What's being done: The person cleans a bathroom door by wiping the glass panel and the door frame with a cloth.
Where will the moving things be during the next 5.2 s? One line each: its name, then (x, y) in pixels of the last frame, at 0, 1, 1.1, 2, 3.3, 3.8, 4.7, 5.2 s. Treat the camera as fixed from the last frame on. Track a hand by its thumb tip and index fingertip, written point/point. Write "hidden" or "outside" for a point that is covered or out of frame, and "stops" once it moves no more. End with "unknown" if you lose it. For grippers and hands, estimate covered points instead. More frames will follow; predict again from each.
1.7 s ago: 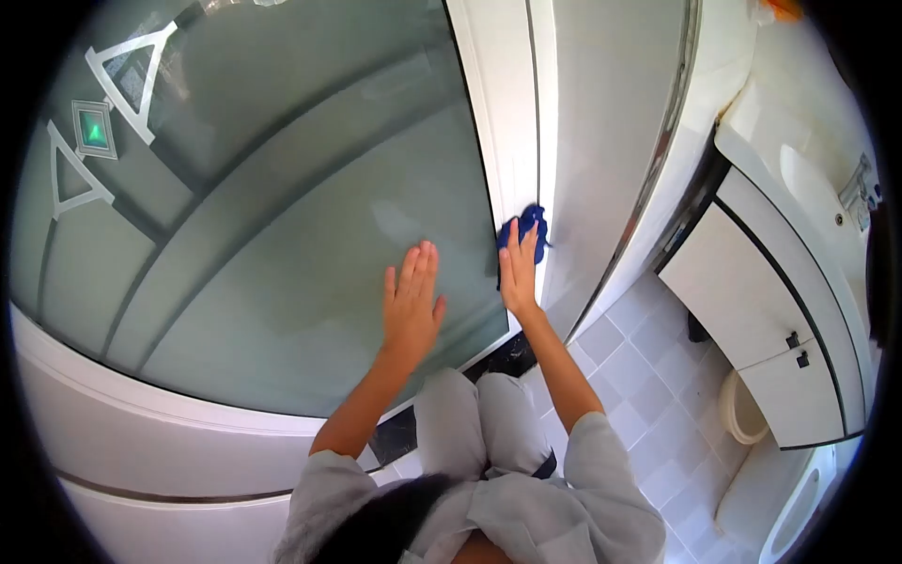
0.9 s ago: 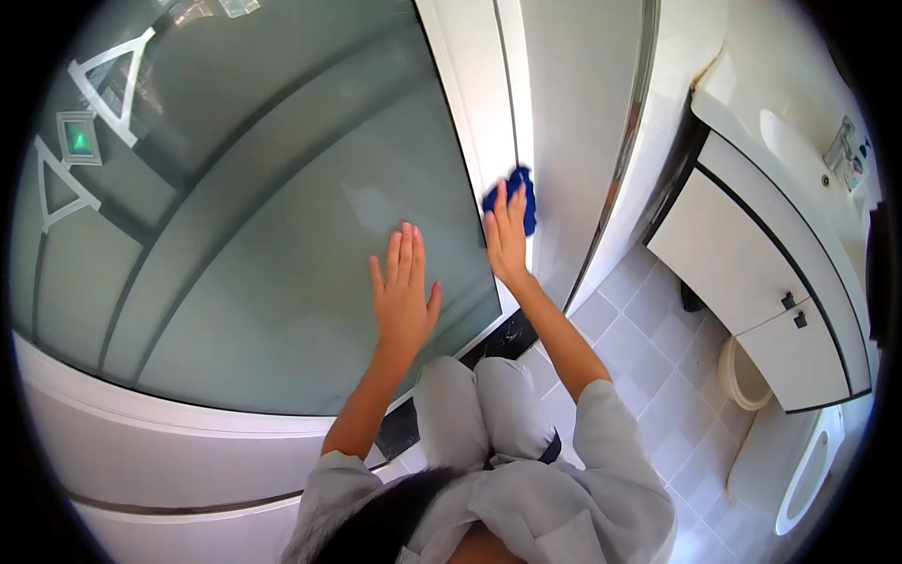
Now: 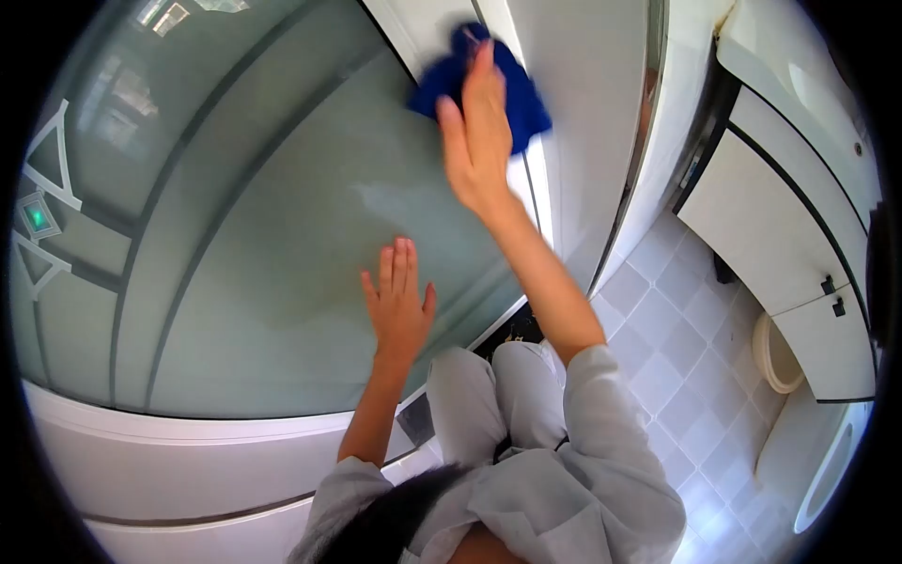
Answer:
blue cleaning cloth: (481, 93) (478, 96) (488, 115) (526, 261) (449, 123) (535, 215) (513, 189) (471, 45)
right hand: (433, 109)/(457, 51) (471, 102)/(476, 82) (482, 88)/(484, 71) (524, 261)/(535, 254) (404, 147)/(388, 105) (527, 218)/(534, 199) (501, 185)/(505, 179) (408, 34)/outside

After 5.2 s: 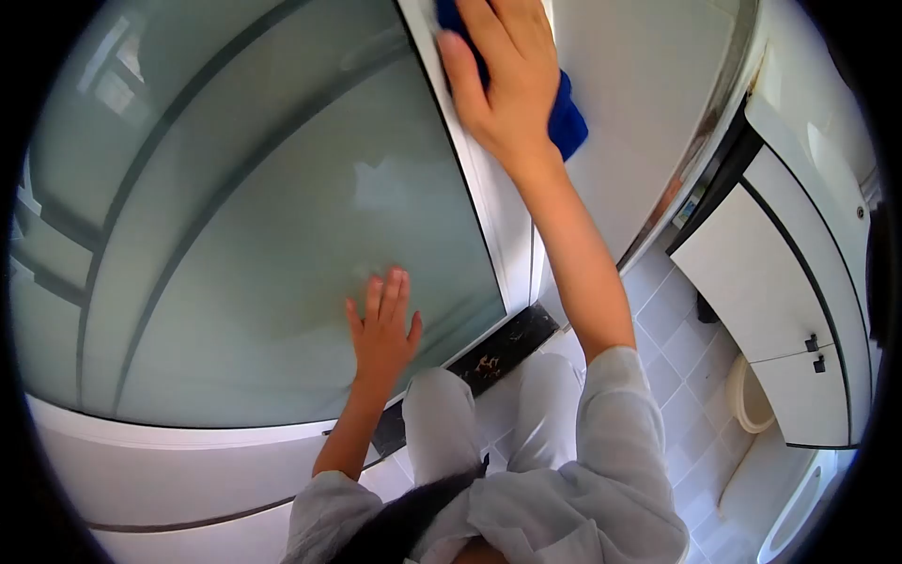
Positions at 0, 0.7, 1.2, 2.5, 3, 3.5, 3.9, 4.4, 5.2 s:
blue cleaning cloth: (519, 73) (494, 348) hidden hidden hidden hidden hidden hidden hidden
left hand: (413, 313)/(397, 273) (434, 368)/(404, 291) unknown
right hand: (453, 46)/outside (504, 321)/(497, 308) unknown

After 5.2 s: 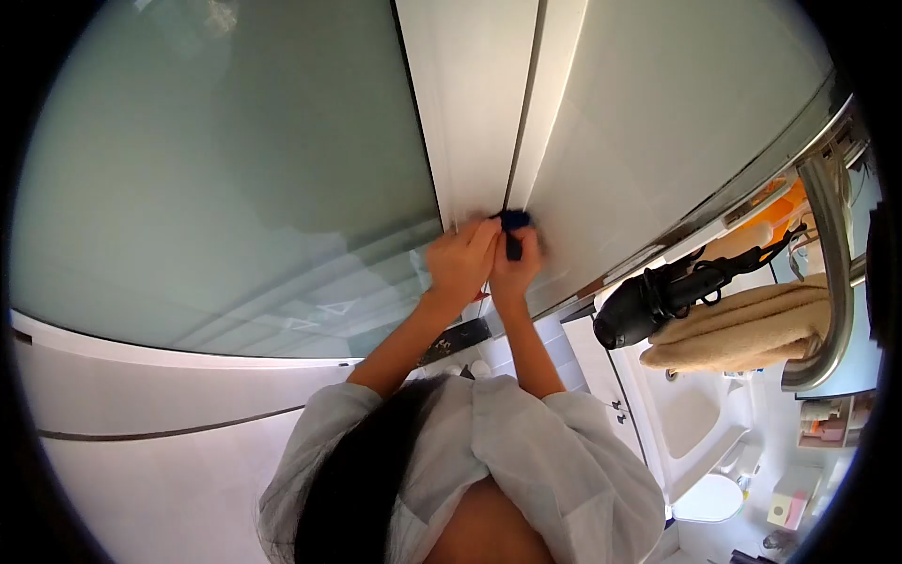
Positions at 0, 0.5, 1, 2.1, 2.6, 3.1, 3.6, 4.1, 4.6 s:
blue cleaning cloth: (513, 231) (510, 249) (555, 98) hidden hidden (531, 197) (521, 244) (603, 117) hidden
left hand: (491, 233)/(494, 228) (494, 249)/(495, 243) (536, 139)/(553, 82) unknown
right hand: (503, 232)/(509, 233) (501, 248)/(507, 248) (532, 106)/(559, 83) unknown

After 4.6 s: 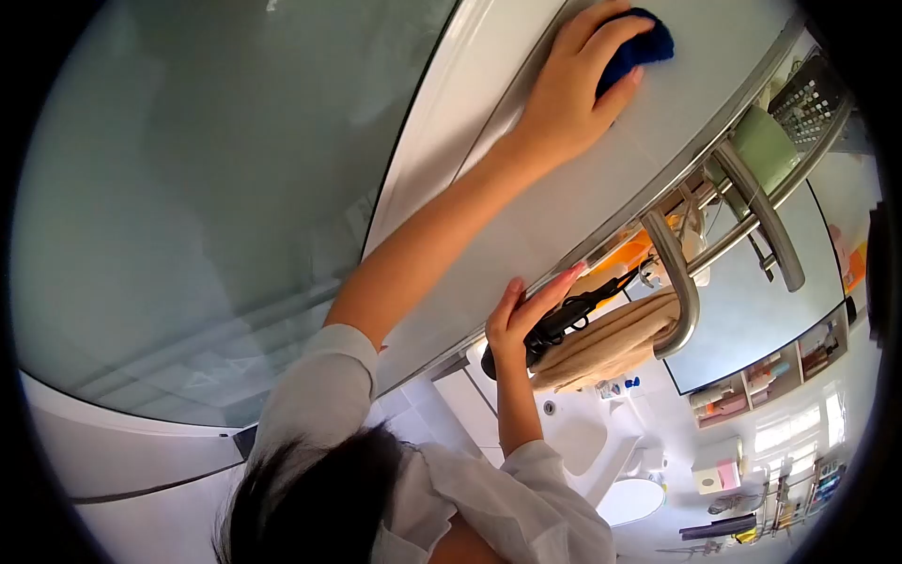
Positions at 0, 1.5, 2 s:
blue cleaning cloth: (631, 47) (444, 266) (440, 277)
left hand: (639, 91)/(649, 37) (456, 278)/(446, 249) (444, 291)/(439, 260)
right hand: (515, 280)/(569, 267) (540, 306)/(560, 278) (526, 311)/(546, 285)

